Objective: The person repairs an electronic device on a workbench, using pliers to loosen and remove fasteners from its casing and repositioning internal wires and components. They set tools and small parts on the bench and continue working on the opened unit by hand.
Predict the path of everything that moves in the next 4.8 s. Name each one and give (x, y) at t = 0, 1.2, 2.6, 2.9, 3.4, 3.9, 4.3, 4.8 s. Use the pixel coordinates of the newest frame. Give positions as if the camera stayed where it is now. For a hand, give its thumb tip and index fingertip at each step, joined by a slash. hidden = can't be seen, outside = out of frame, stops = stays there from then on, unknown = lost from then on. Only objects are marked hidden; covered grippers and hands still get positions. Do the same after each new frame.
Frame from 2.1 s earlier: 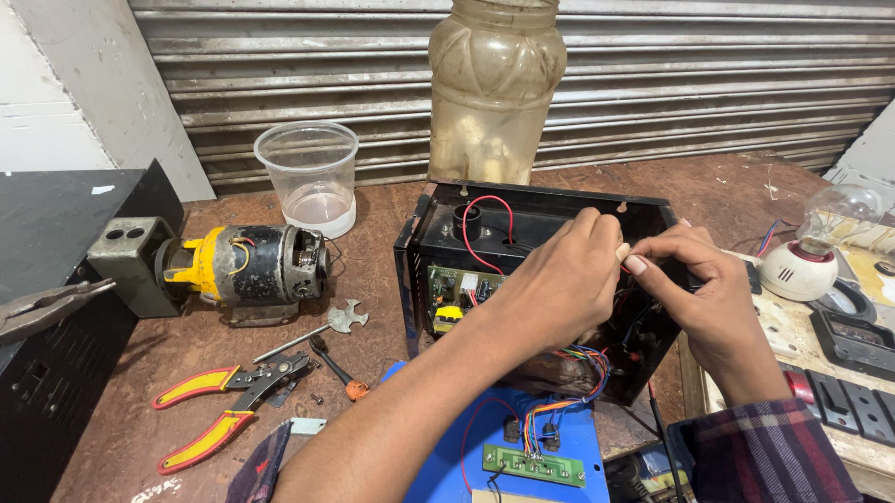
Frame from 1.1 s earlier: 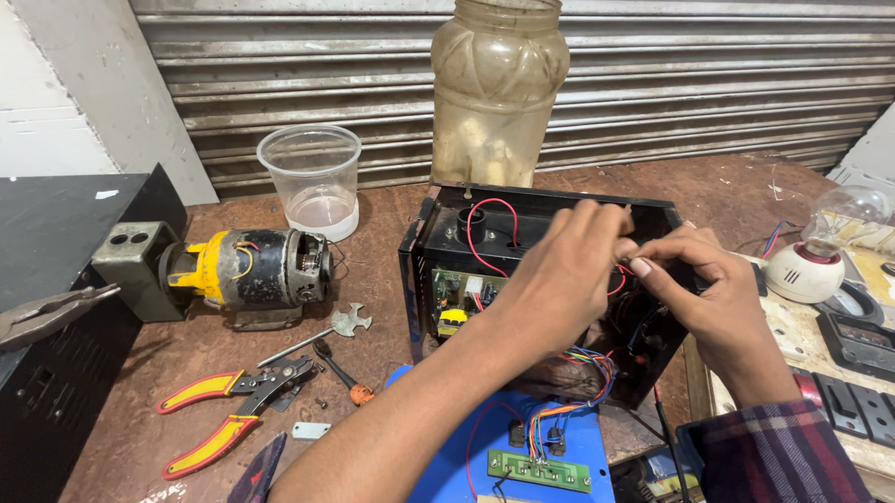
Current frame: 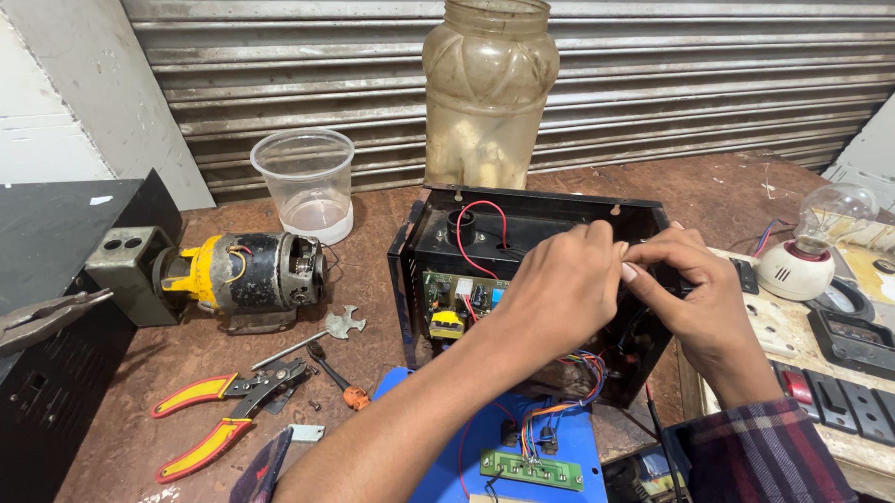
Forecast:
thin black wire: (517, 253) (516, 251) hidden hidden hidden hidden (563, 269) (571, 283)
thin black wire: (625, 261) (629, 256) (652, 280) (653, 284) (656, 282) (658, 279) (636, 278) (626, 282)
left hand: (623, 247)/(601, 254) (606, 265)/(607, 254) (630, 296)/(635, 262) (630, 297)/(643, 265) (637, 292)/(634, 265) (635, 284)/(634, 258) (493, 200)/(481, 194) (540, 234)/(531, 225)
right hand: (621, 276)/(624, 264) (624, 269)/(624, 256) (625, 306)/(645, 293) (628, 312)/(657, 298) (637, 306)/(659, 297) (641, 300)/(663, 292) (644, 275)/(705, 294) (629, 287)/(669, 288)

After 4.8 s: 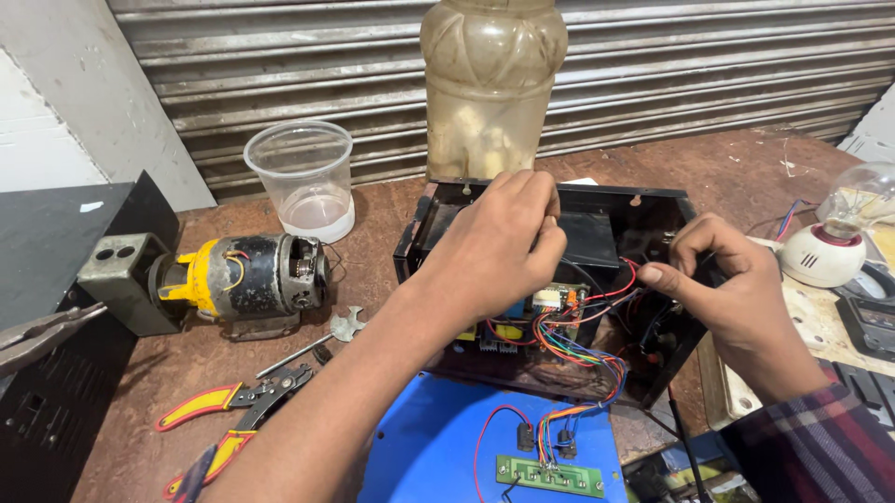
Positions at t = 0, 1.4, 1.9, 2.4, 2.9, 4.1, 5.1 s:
thin black wire: (582, 272) (572, 267) (552, 260) (529, 253) hidden (563, 257) (548, 161)
thin black wire: (639, 270) (639, 268) (641, 265) hidden hidden (656, 227) (644, 222)
left hand: (550, 224)/(540, 215) (383, 192)/(373, 174) (637, 246)/(624, 229) (667, 243)/(646, 245) (667, 214)/(635, 227) (598, 342)/(608, 314) (550, 169)/(544, 166)
right hand: (643, 275)/(685, 275) (646, 277)/(658, 237) (631, 285)/(666, 182) (639, 280)/(670, 172) (644, 273)/(648, 254) (662, 241)/(651, 231) (648, 240)/(642, 219)

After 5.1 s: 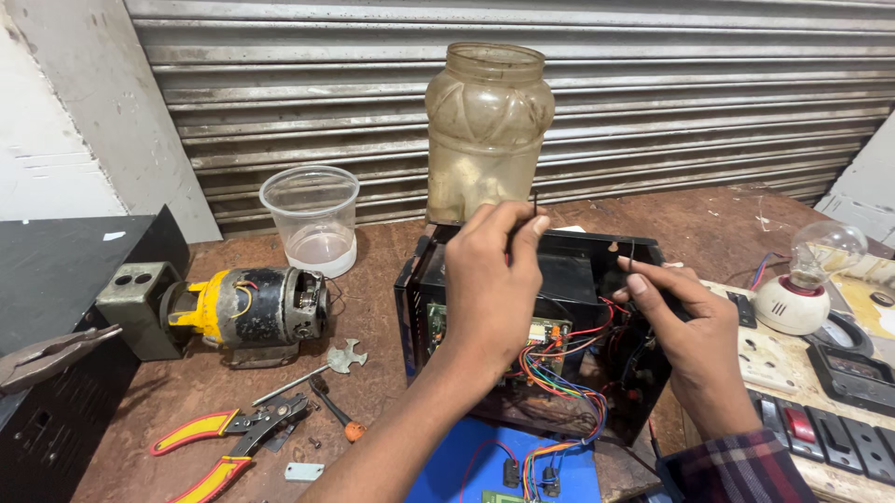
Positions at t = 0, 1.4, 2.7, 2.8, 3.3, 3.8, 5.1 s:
thin black wire: (536, 210) (586, 268) (554, 303) stops
thin black wire: (629, 268) (613, 288) hidden hidden hidden hidden (695, 277)
left hand: (539, 217)/(534, 214) (551, 291)/(582, 264) (291, 391)/(277, 361) (282, 392)/(263, 366) (276, 426)/(258, 411) (287, 434)/(270, 416) (300, 449)/(262, 413)
right hand: (633, 286)/(627, 266) (623, 301)/(611, 268) (640, 311)/(597, 279) (633, 328)/(617, 258) (617, 345)/(611, 246) (594, 358)/(603, 237) (681, 277)/(675, 278)

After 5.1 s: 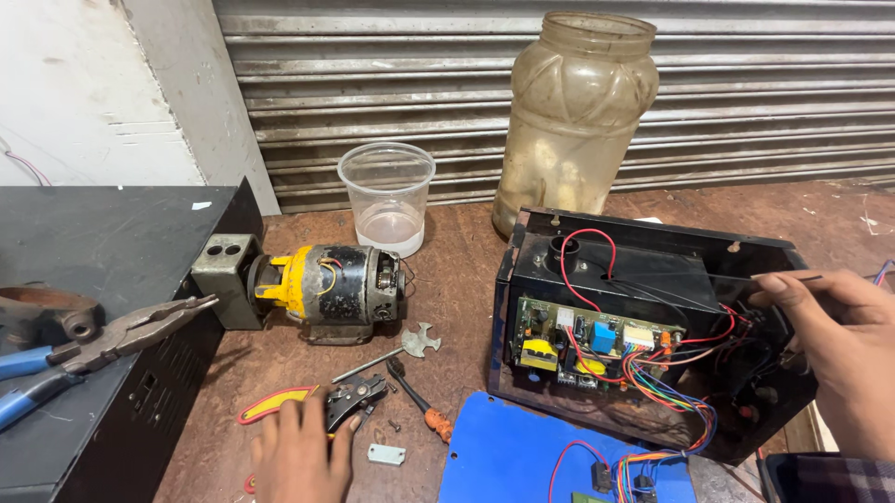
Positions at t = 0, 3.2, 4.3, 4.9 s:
wire stripper with yellow and red handles: (322, 414) (291, 410) (307, 428) (313, 424)
thin black wire: (664, 299) (630, 314) (654, 234) (646, 255)
left hand: (352, 422)/(317, 384) (308, 426)/(276, 399) (318, 423)/(286, 394) (326, 423)/(295, 390)
right hand: (775, 279)/(765, 280) (630, 311)/(626, 343) (695, 220)/(683, 242) (680, 241)/(670, 257)

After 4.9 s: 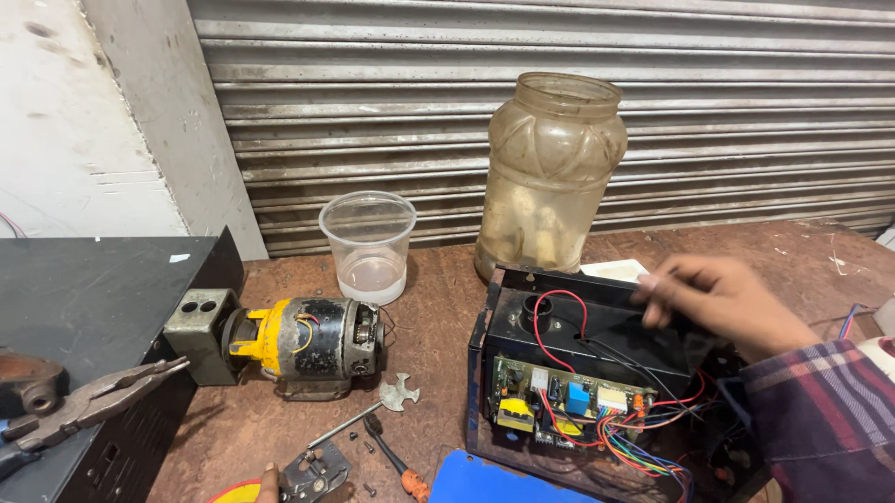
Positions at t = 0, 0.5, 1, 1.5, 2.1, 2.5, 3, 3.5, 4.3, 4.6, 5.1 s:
wire stripper with yellow and red handles: (284, 492) (280, 490) (300, 458) (495, 301) (551, 254) (555, 265) (568, 268) (576, 266) (560, 269) (556, 239) (555, 253)
thin black wire: (622, 303) (621, 274) (608, 273) (615, 276) (628, 285) (641, 280) (643, 278) (646, 270) (631, 276) (630, 271) (627, 278)
left hand: (306, 469)/(274, 435) (303, 467)/(270, 432) (319, 446)/(295, 406) (468, 336)/(537, 269) (514, 295)/(592, 224) (525, 311)/(573, 230) (562, 308)/(581, 257) (566, 303)/(580, 257) (543, 287)/(559, 257) (518, 235)/(524, 204) (521, 289)/(528, 218)
right hand: (659, 282)/(650, 297) (674, 262)/(655, 274) (666, 252)/(636, 259) (649, 271)/(631, 282) (663, 265)/(646, 266) (657, 277)/(639, 273) (659, 273)/(644, 269) (662, 266)/(648, 264) (635, 273)/(633, 287) (643, 266)/(629, 278) (635, 268)/(628, 286)

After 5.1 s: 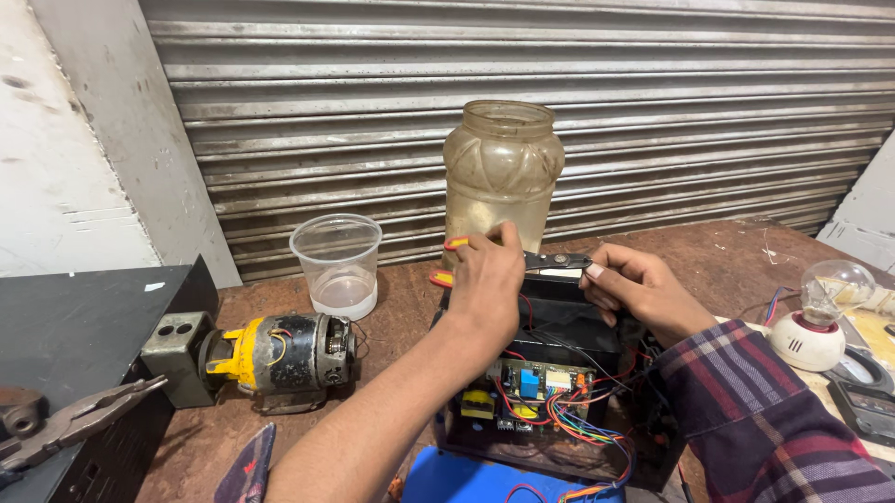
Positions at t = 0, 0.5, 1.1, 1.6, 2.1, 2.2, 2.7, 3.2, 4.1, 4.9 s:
wire stripper with yellow and red handles: (517, 263) (509, 265) (476, 250) (441, 278) (480, 264) (499, 265) (527, 266) (536, 270) (540, 272) (527, 264)
thin black wire: (585, 281) (578, 283) (585, 285) (594, 262) (596, 263) (598, 262) (598, 267) (601, 267) (606, 276) hidden
left hand: (489, 299)/(490, 232) (491, 307)/(500, 228) (471, 292)/(448, 223) (421, 307)/(421, 249) (455, 288)/(468, 247) (477, 289)/(487, 244) (516, 300)/(517, 245) (526, 301)/(519, 243) (525, 276)/(529, 250) (505, 262)/(499, 251)
right hand: (590, 271)/(586, 288) (584, 269)/(582, 289) (610, 256)/(591, 254) (617, 250)/(600, 250) (612, 256)/(596, 255) (613, 257)/(596, 255) (610, 260)/(592, 258) (613, 258)/(594, 259) (615, 262)/(598, 266) (585, 272)/(590, 292)

